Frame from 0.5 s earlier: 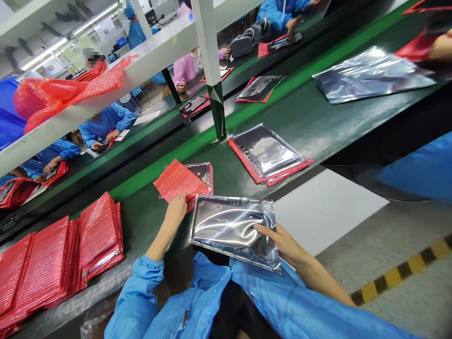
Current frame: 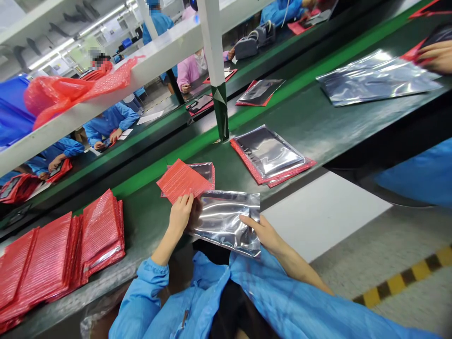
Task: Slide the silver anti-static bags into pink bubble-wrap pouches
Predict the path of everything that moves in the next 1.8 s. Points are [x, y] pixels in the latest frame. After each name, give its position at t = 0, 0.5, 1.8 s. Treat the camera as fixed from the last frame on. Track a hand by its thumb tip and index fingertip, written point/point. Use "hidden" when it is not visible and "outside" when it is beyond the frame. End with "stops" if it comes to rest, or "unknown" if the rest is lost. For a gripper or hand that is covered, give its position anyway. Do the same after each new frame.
silver anti-static bag: [225, 221] [228, 205] [222, 251]
pink bubble-wrap pouch: [183, 183] [188, 179] [188, 200]
left hand: [190, 205]/[194, 196] [188, 206]/[188, 212] [191, 220]/[196, 216]
right hand: [239, 216]/[239, 222] [248, 205]/[245, 208] [216, 204]/[217, 201]

